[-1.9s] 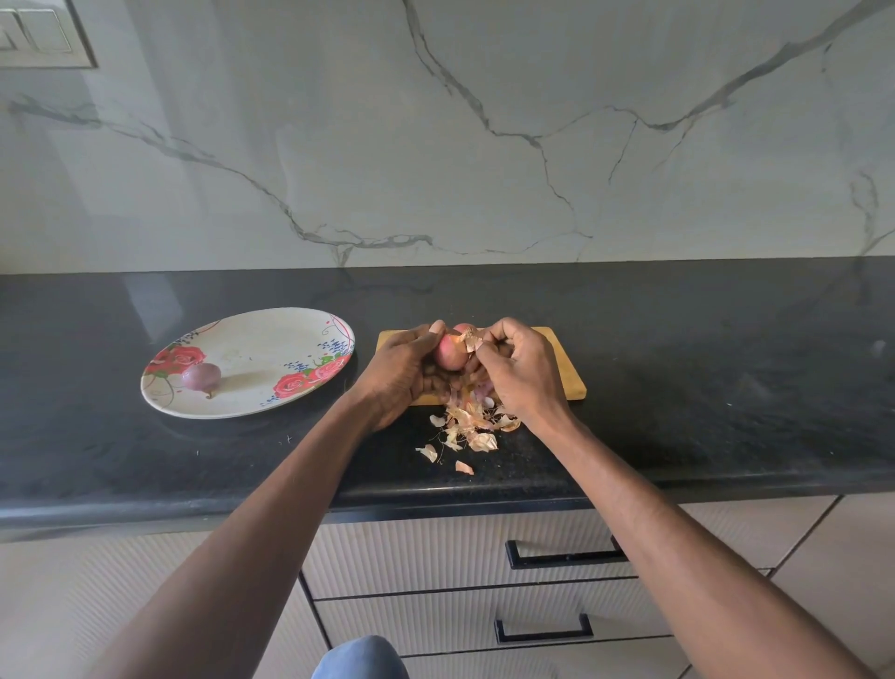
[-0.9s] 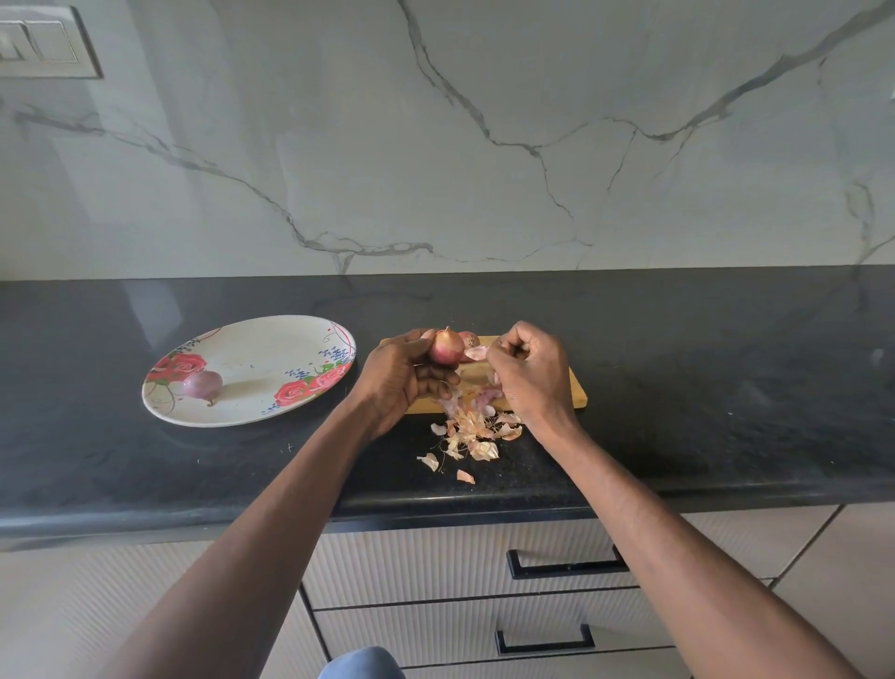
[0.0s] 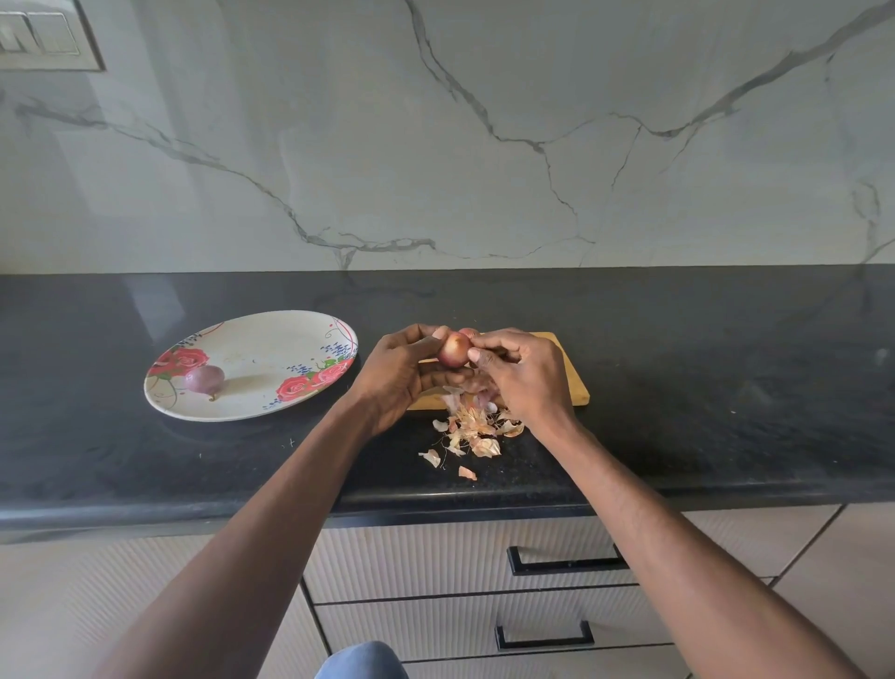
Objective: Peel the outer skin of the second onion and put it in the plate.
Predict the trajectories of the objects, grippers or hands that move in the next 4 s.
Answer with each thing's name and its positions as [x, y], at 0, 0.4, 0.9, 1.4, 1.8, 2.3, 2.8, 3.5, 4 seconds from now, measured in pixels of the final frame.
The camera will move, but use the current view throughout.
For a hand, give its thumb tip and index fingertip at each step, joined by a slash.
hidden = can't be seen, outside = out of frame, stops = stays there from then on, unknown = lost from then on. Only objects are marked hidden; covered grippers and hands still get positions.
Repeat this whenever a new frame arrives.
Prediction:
left hand: [445, 337]/[454, 341] [449, 344]/[465, 344] [464, 355]/[462, 342] [448, 343]/[467, 340] [439, 338]/[456, 336] [445, 342]/[455, 336] [460, 351]/[458, 343] [446, 345]/[465, 344] [456, 359]/[467, 343]
right hand: [473, 354]/[472, 338] [479, 350]/[478, 348] [481, 352]/[486, 355] [477, 350]/[484, 354] [485, 346]/[494, 352] [467, 349]/[472, 338] [473, 354]/[473, 343] [471, 352]/[473, 331] [470, 358]/[471, 346]

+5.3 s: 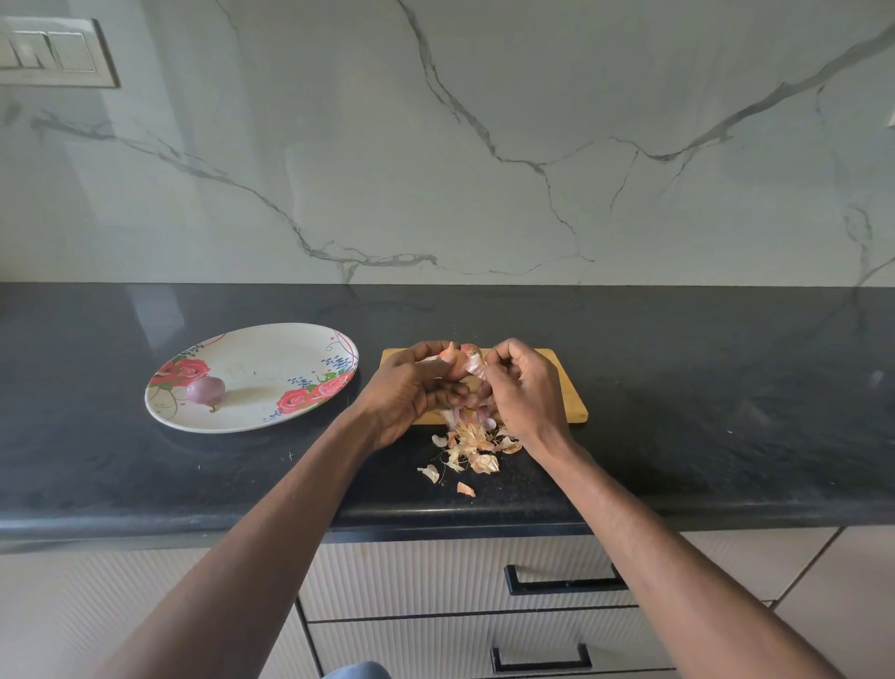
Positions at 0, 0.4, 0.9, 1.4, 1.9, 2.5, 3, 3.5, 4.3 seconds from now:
right hand: [489, 364]/[488, 374] [490, 369]/[495, 382] [464, 376]/[469, 350] [476, 375]/[476, 365] [486, 366]/[483, 358] [497, 365]/[493, 359] [461, 372]/[472, 354] [474, 374]/[471, 374] [477, 368]/[479, 371]

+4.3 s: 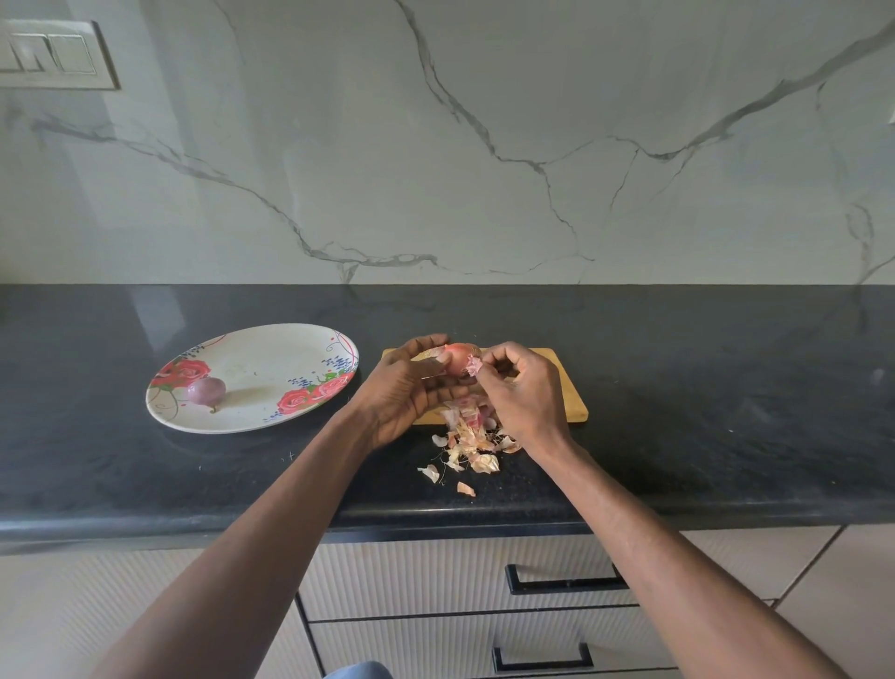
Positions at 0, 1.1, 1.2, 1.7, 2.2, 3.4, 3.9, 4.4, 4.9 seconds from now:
small red onion: [457, 358] [445, 355] [448, 356] [459, 363] [442, 355] [448, 347] [458, 362] [462, 368] [466, 375]
left hand: [454, 363]/[457, 344] [435, 354]/[452, 352] [437, 354]/[455, 354] [453, 363]/[458, 357] [424, 347]/[459, 369] [441, 349]/[439, 338] [463, 379]/[465, 353] [467, 386]/[469, 358] [462, 398]/[468, 367]
right hand: [476, 368]/[479, 371] [488, 368]/[502, 374] [479, 370]/[481, 356] [477, 365]/[476, 364] [486, 363]/[477, 360] [487, 362]/[487, 361] [481, 358]/[480, 347] [480, 361]/[479, 355] [482, 373]/[486, 378]

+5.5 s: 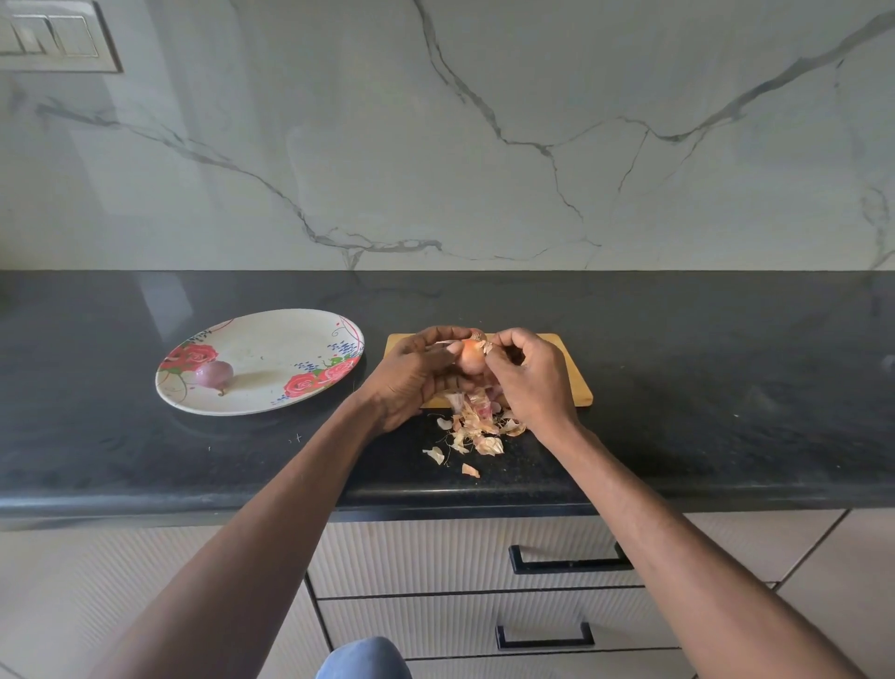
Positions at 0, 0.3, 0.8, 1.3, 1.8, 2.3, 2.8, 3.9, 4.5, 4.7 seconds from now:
small red onion: [471, 357] [471, 356] [471, 356] [470, 355] [467, 352] [466, 354] [465, 344] [455, 338] [460, 348] [461, 354]
left hand: [463, 350]/[473, 342] [468, 351]/[473, 347] [468, 353]/[473, 344] [467, 348]/[470, 345] [465, 351]/[468, 339] [456, 342]/[465, 343] [471, 357]/[467, 340] [442, 324]/[462, 340] [457, 323]/[472, 348] [459, 326]/[468, 346]
right hand: [487, 350]/[487, 351] [486, 345]/[480, 352] [474, 341]/[482, 352] [486, 345]/[481, 341] [479, 345]/[481, 345] [487, 344]/[484, 347] [489, 345]/[493, 347] [489, 343]/[491, 355] [482, 346]/[479, 340] [476, 351]/[475, 333]

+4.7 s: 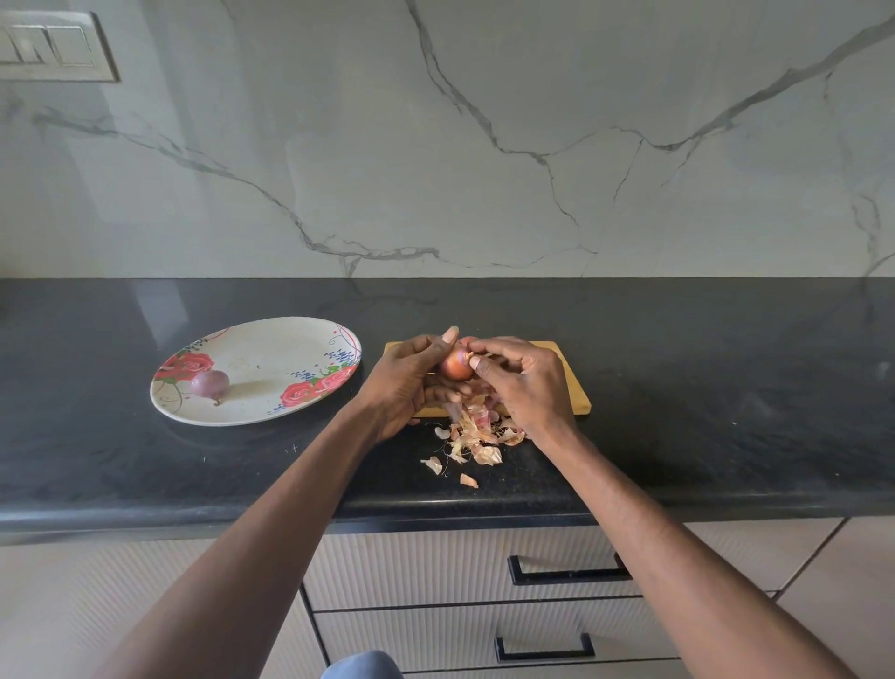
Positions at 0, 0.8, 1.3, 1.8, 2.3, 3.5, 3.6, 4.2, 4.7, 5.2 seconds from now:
left hand: [456, 335]/[466, 354] [456, 347]/[465, 350] [457, 352]/[462, 351] [462, 352]/[464, 355] [456, 353]/[463, 357] [459, 349]/[462, 347] [451, 345]/[462, 345] [447, 345]/[459, 346] [454, 347]/[455, 354] [455, 348]/[452, 354]
right hand: [473, 360]/[473, 341] [476, 358]/[476, 350] [478, 364]/[476, 355] [475, 364]/[477, 364] [486, 369]/[481, 359] [486, 353]/[483, 360] [488, 354]/[484, 360] [473, 361]/[476, 347] [466, 373]/[464, 347] [466, 374]/[462, 347]

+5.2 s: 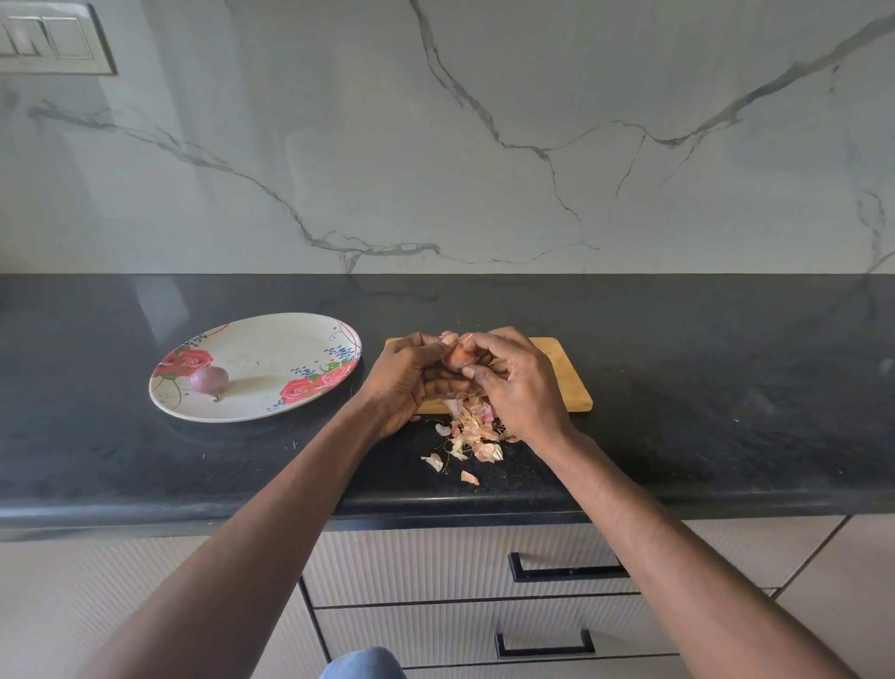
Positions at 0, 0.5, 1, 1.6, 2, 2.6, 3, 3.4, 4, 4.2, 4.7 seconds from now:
small red onion: [460, 356] [461, 353] [457, 356] [459, 352] [462, 355] [460, 351] [469, 344] stops
left hand: [456, 345]/[453, 350] [454, 346]/[450, 349] [452, 349]/[449, 350] [457, 349]/[454, 349] [458, 346]/[455, 351] [451, 347]/[455, 338] [456, 346]/[460, 339] [453, 354]/[458, 340] [460, 350]/[457, 336] [460, 350]/[459, 340] [464, 346]/[467, 327]
right hand: [467, 370]/[463, 343] [472, 368]/[469, 349] [476, 369]/[463, 347] [480, 358]/[477, 340] [480, 353]/[473, 356] [482, 350]/[483, 329] [473, 363]/[480, 324] [469, 368]/[478, 326] [467, 363]/[474, 331] [469, 363]/[473, 332] [465, 360]/[484, 328]

